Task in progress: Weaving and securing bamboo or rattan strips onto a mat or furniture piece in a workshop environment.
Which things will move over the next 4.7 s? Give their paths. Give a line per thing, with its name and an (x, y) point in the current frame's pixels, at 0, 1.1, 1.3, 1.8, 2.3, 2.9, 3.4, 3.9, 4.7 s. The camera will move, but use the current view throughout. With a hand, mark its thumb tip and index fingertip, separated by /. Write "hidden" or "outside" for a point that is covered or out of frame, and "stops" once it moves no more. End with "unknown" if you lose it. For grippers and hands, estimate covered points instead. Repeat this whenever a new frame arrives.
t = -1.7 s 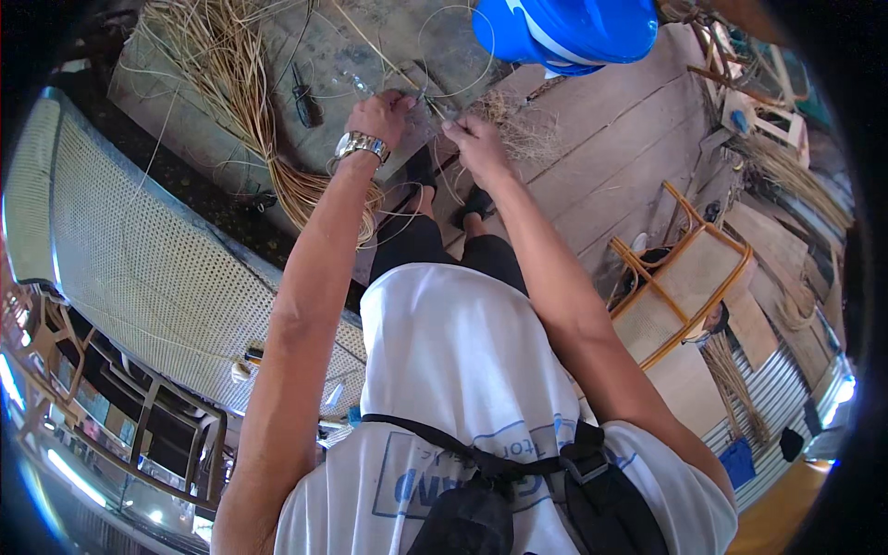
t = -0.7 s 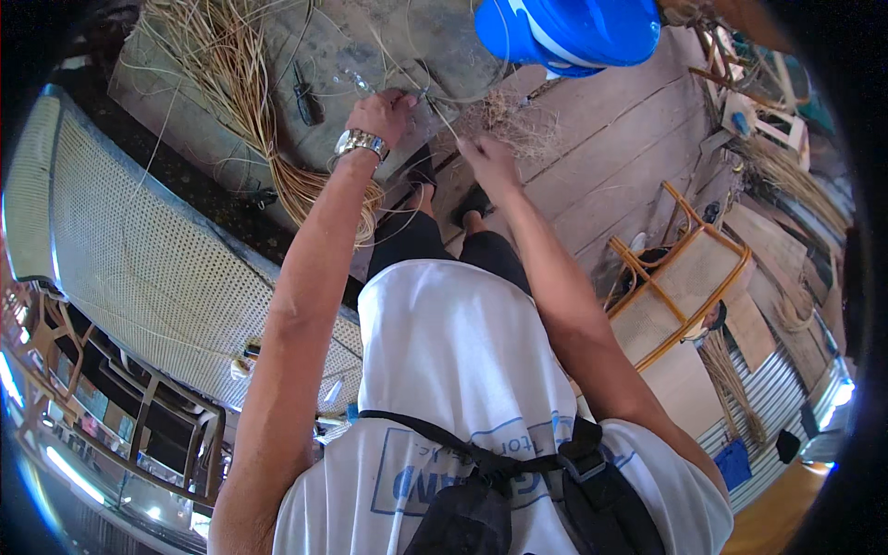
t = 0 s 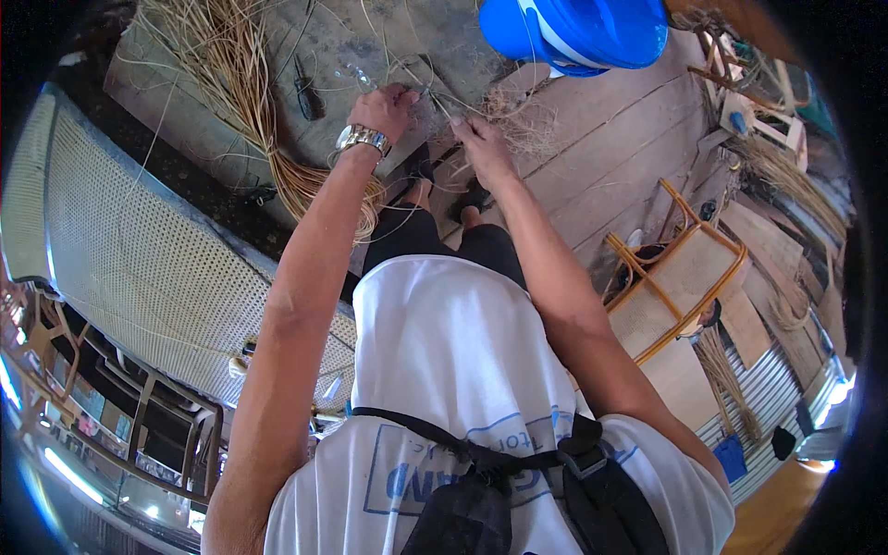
thin rattan strip: (447, 114) (551, 188) (554, 189) (626, 202) (595, 214) (556, 212) (536, 213) (588, 203) (598, 208)
steel knife blade: (418, 93) (423, 91) (411, 82) (566, 180) (529, 106) (521, 190) (379, 153) (498, 214) (509, 214)
left hand: (414, 94)/(405, 94) (411, 102)/(416, 82) (401, 90)/(407, 75) (575, 208)/(560, 194) (573, 125)/(562, 128) (558, 199)/(551, 198) (431, 145)/(437, 144) (515, 214)/(524, 188) (533, 224)/(534, 211)
right hand: (459, 125)/(460, 143) (567, 243)/(561, 243) (585, 261)/(577, 254) (620, 262)/(611, 256) (609, 282)/(605, 278) (563, 238)/(554, 201) (569, 248)/(563, 250) (584, 231)/(576, 224) (599, 230)/(589, 226)

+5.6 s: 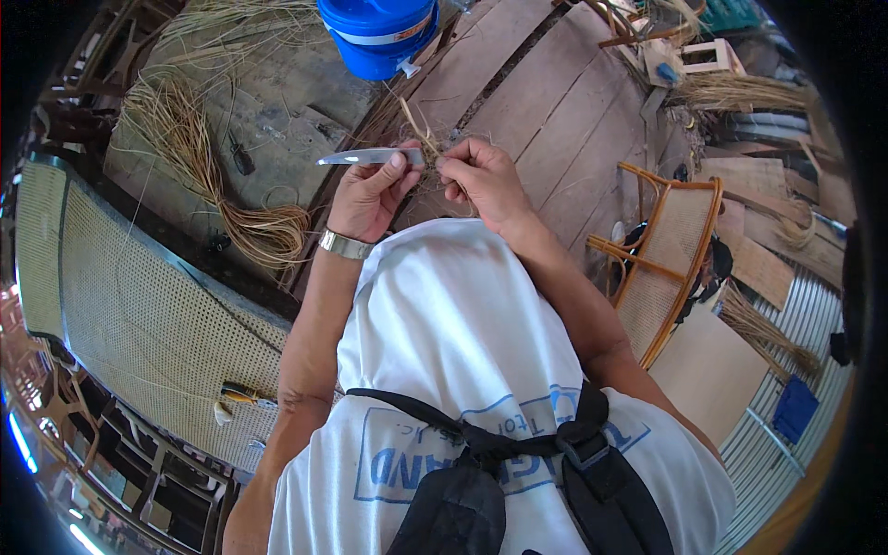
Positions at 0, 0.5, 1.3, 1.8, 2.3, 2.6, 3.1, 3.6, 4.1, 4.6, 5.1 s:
thin rattan strip: (422, 137) (430, 167) (434, 128) (395, 188) (526, 201) (513, 201) (454, 214) (448, 178) (401, 172) (317, 121) (317, 131)
steel knife blade: (370, 157) (358, 140) (332, 158) (394, 166) (451, 176) (481, 183) (373, 229) (426, 170) (210, 126) (247, 121) (277, 119)
left hand: (393, 154)/(407, 148) (402, 139)/(406, 140) (368, 164)/(375, 154) (123, 210)/(123, 201) (445, 179)/(435, 162) (490, 206)/(480, 210) (388, 239)/(380, 245) (457, 186)/(452, 185) (239, 120)/(236, 117) (119, 125)/(119, 117) (300, 118)/(300, 125)
right hand: (440, 163)/(445, 165) (436, 186)/(436, 197) (445, 145)/(439, 158) (586, 222)/(590, 230) (559, 209)/(560, 204) (538, 204)/(537, 200) (590, 147)/(597, 141) (469, 184)/(457, 191) (531, 228)/(532, 225) (356, 151)/(364, 155) (330, 142)/(339, 147)

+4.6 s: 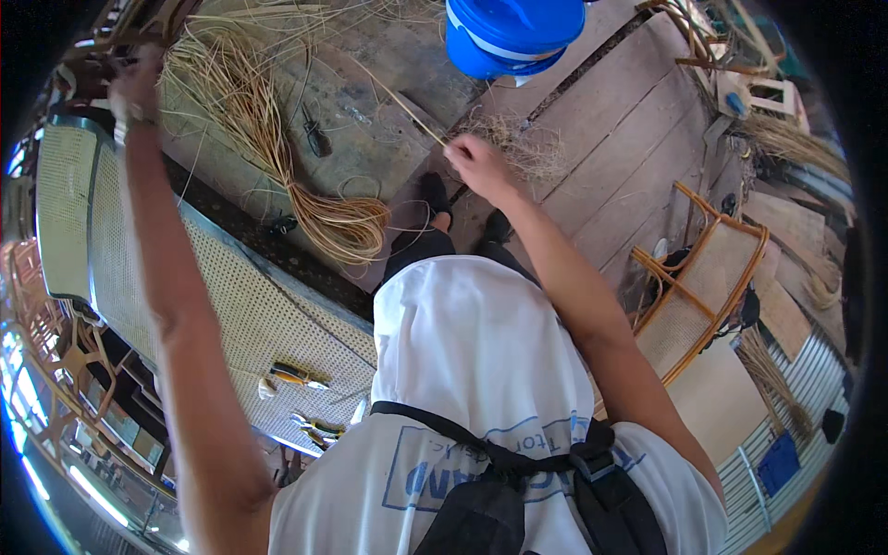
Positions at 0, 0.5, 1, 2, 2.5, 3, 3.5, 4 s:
steel knife blade: (333, 104) (362, 101) (348, 87) (376, 105) (352, 90) (363, 91) (387, 121) (409, 124)
left hand: (164, 89)/(163, 79) (391, 106)/(388, 111) (375, 90)/(369, 94) (395, 109)/(393, 104) (374, 94)/(376, 91) (383, 96)/(383, 97) (386, 130)/(384, 134) (401, 127)/(396, 134)
right hand: (451, 153)/(456, 157) (422, 138)/(429, 143) (444, 143)/(449, 140) (443, 147)/(447, 143) (443, 144)/(441, 136) (441, 148)/(448, 148) (437, 140)/(449, 148) (435, 140)/(450, 147)

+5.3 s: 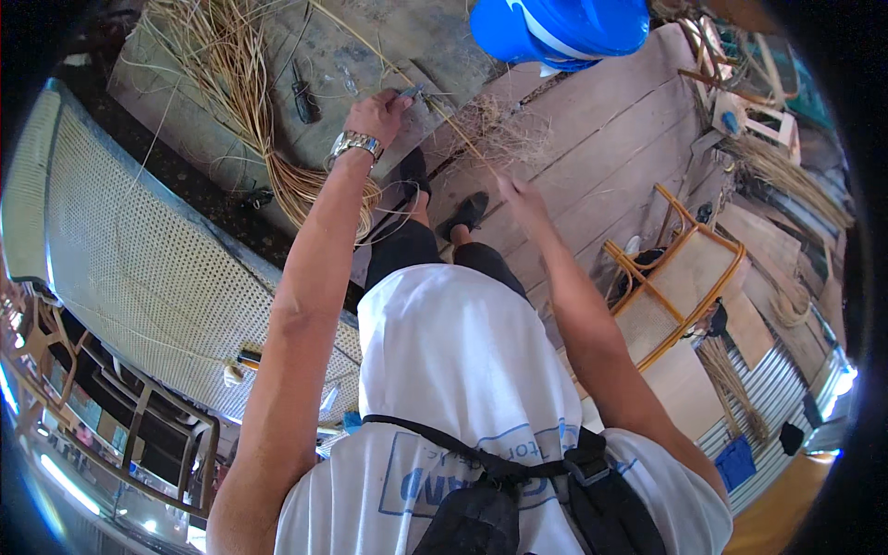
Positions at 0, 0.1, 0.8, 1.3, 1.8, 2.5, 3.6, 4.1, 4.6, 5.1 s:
thin rattan strip: (451, 122) (455, 130) (455, 127) (442, 115) (434, 106) (578, 242) (560, 226) (524, 227) (481, 248) (566, 275)
steel knife blade: (409, 93) (409, 93) (411, 94) (409, 95) (410, 96) (407, 111) (460, 170) (478, 243) (321, 327) (428, 396)
left hand: (409, 100)/(397, 98) (408, 100)/(398, 97) (408, 99)/(398, 98) (408, 100)/(397, 99) (409, 101)/(398, 98) (421, 117)/(402, 120) (504, 185)/(498, 175) (509, 258)/(508, 230) (335, 306)/(344, 294) (427, 379)/(428, 366)
right hand: (494, 175)/(499, 189) (504, 199)/(508, 211) (509, 198)/(514, 207) (467, 141)/(472, 149) (453, 127)/(457, 144) (578, 264)/(576, 269) (600, 269)/(592, 265) (593, 260)/(582, 258) (689, 180)/(684, 180) (696, 162)/(693, 160)

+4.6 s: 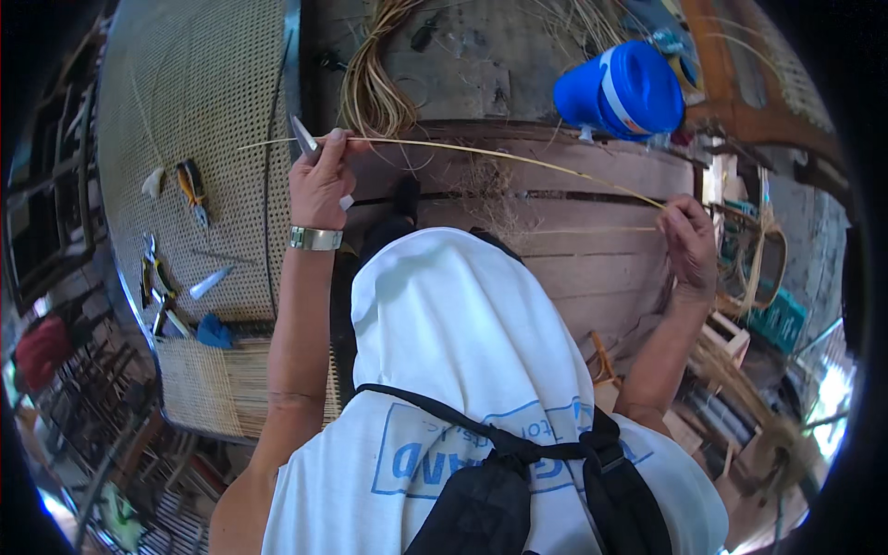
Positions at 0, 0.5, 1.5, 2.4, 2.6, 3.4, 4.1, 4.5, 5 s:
thin rattan strip: (499, 155) (542, 239) (399, 333) (396, 400) (400, 398) (385, 388) (380, 372) (364, 340) (360, 252)
steel knife blade: (308, 143) (323, 301) (277, 427) (365, 506) (367, 506) (399, 377) (367, 375) (313, 339) (259, 299)
left hand: (340, 133)/(350, 136) (340, 283)/(349, 272) (285, 410)/(285, 399) (362, 486)/(361, 482) (364, 487)/(362, 483) (410, 371)/(410, 366) (369, 382)/(370, 372) (351, 391)/(358, 380) (260, 310)/(254, 306)
right hand: (668, 211)/(664, 211) (673, 219)/(671, 220) (556, 227)/(558, 229) (437, 277)/(451, 268) (441, 263)/(458, 254) (435, 351)/(421, 340) (389, 367)/(391, 364) (381, 335)/(378, 334) (379, 249)/(378, 246)

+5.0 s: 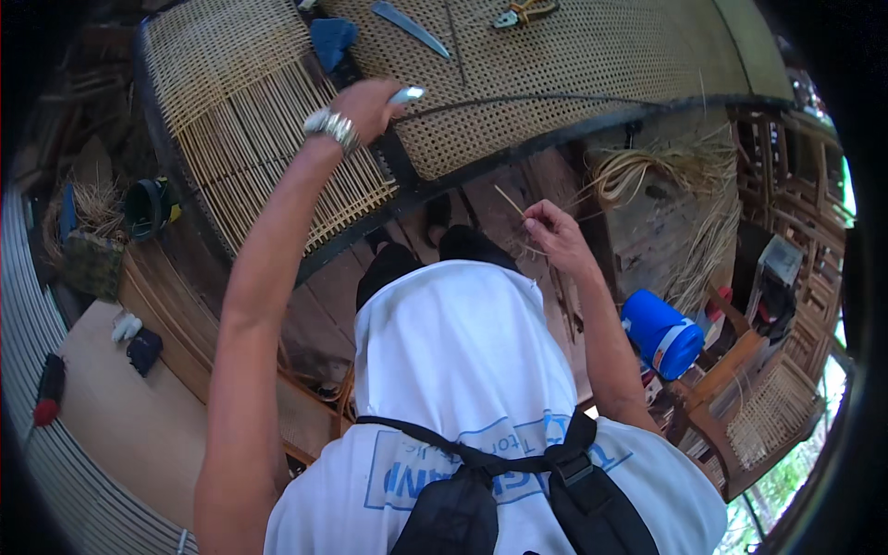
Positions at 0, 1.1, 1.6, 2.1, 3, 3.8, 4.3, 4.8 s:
thin rattan strip: (513, 204) (354, 280) (378, 276) (282, 316) (337, 292) (327, 303) stops
steel knife blade: (405, 96) (432, 36) (432, 36) (432, 36) (432, 36) (432, 36) hidden hidden
long thin dark metal rod: (437, 110) (437, 110) (437, 110) (437, 110) (362, 129) (354, 121) (370, 107) (360, 115)
left hand: (399, 101)/(394, 91) (241, 430)/(250, 428) (226, 333)/(232, 345) (105, 313)/(112, 319) (188, 229)/(194, 241) (214, 270)/(214, 263) (222, 253)/(222, 248) (217, 250)/(218, 247)
right hand: (528, 224)/(528, 222) (558, 69)/(552, 68) (647, 140)/(644, 140) (710, 250)/(708, 249) (446, 282)/(444, 281) (409, 265)/(411, 265) (411, 269)/(411, 272) (418, 262)/(418, 265)

